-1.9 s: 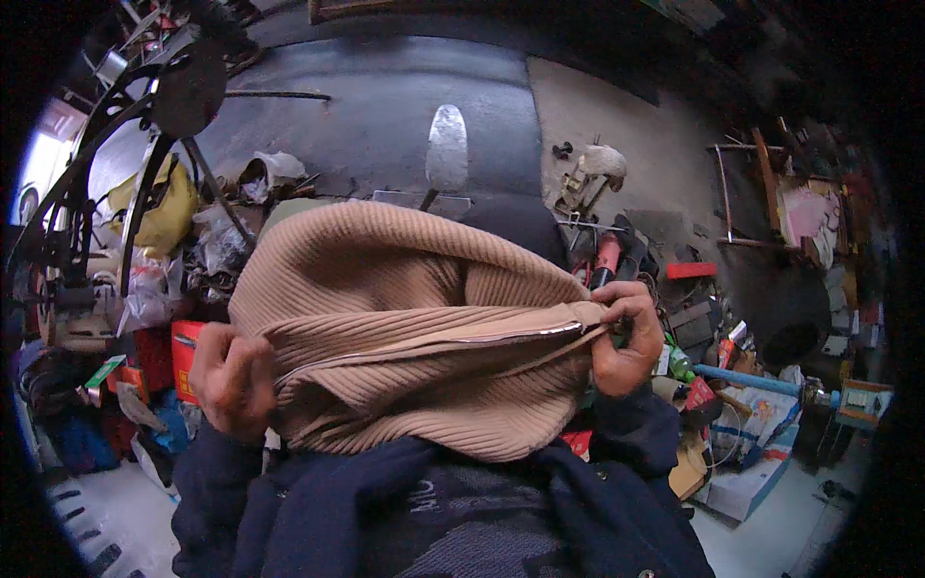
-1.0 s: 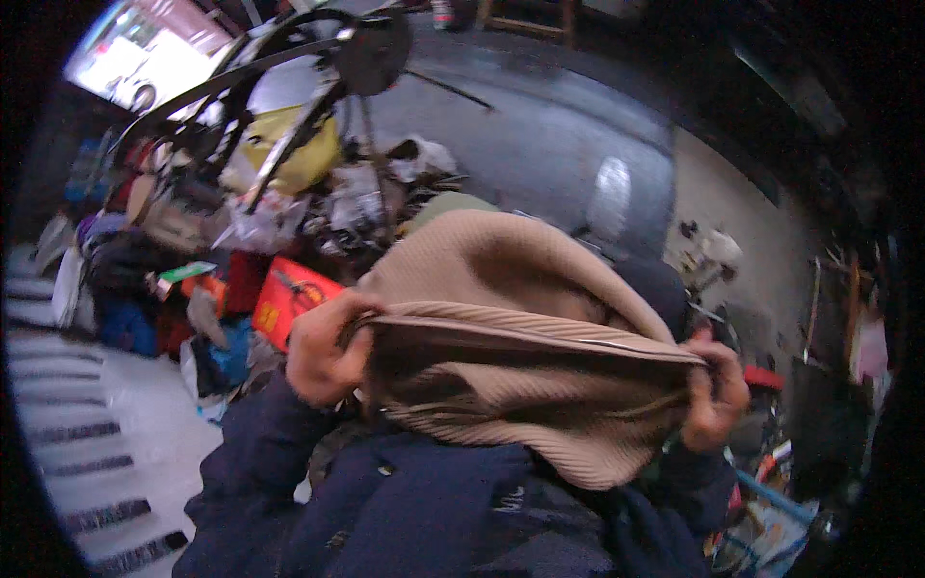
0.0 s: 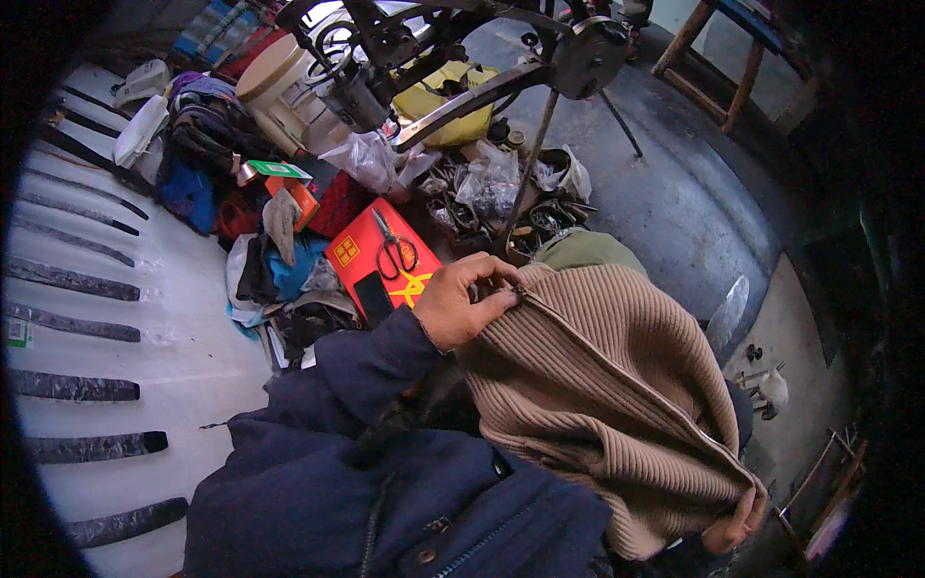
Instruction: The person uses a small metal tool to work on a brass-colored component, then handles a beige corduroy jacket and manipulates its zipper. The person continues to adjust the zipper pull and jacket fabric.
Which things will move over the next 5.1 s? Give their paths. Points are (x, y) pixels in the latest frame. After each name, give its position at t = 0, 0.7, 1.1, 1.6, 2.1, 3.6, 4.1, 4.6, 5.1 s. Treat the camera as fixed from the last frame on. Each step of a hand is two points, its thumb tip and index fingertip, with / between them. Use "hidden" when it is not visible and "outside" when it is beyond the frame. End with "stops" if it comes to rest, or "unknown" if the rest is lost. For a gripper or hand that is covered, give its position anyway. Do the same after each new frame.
beige ribbed zip jacket: (607, 393) (607, 394) (610, 398) (634, 394) (622, 390) (623, 378) (620, 379) (614, 377) (610, 392)
left hand: (510, 301)/(516, 282) (507, 290)/(501, 276) (516, 291)/(513, 279) (550, 344)/(563, 328) (571, 354)/(575, 335) (546, 340)/(556, 322) (514, 328)/(530, 315) (484, 358)/(489, 342) (456, 318)/(465, 311)
right hand: (748, 494)/(750, 479) (754, 488)/(750, 471) (767, 466)/(770, 448) (585, 356)/(585, 310) (598, 339)/(583, 335) (565, 369)/(584, 346) (554, 377)/(564, 348) (513, 445)/(511, 415) (564, 505)/(540, 480)

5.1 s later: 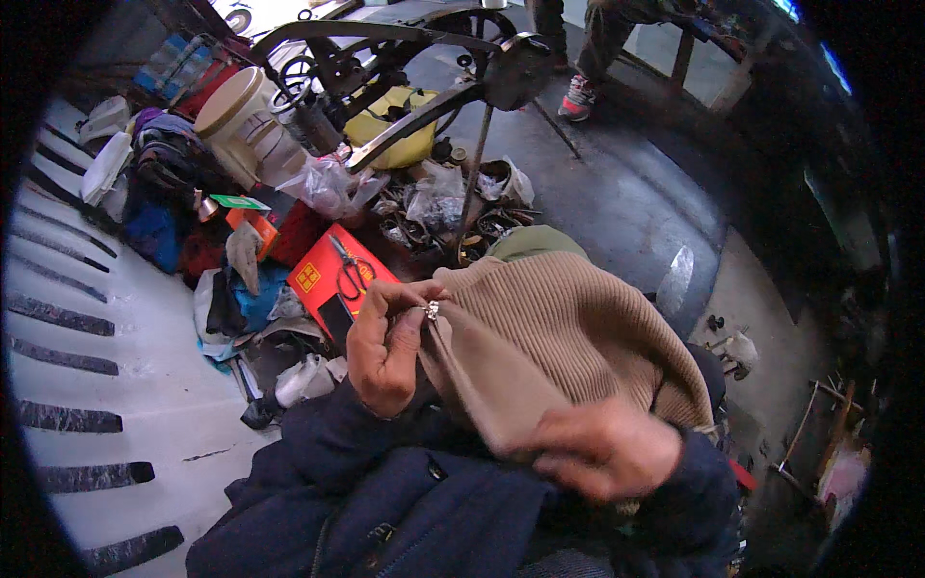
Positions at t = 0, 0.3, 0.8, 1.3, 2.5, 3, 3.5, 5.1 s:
beige ribbed zip jacket: (567, 354) (551, 366) (550, 362) (567, 391) (574, 354) (570, 349) (564, 316) (560, 318)
left hand: (416, 310)/(423, 302) (466, 381)/(473, 380) (426, 340)/(427, 329) (510, 366)/(524, 354) (452, 324)/(456, 311) (493, 330)/(499, 317) (527, 321)/(524, 303) (526, 331)/(528, 328)
right hand: (547, 470)/(518, 450) (629, 339)/(623, 293) (659, 301)/(659, 265) (669, 345)/(670, 319) (680, 309)/(681, 287) (631, 310)/(644, 301) (532, 391)/(527, 354) (547, 326)/(533, 325)

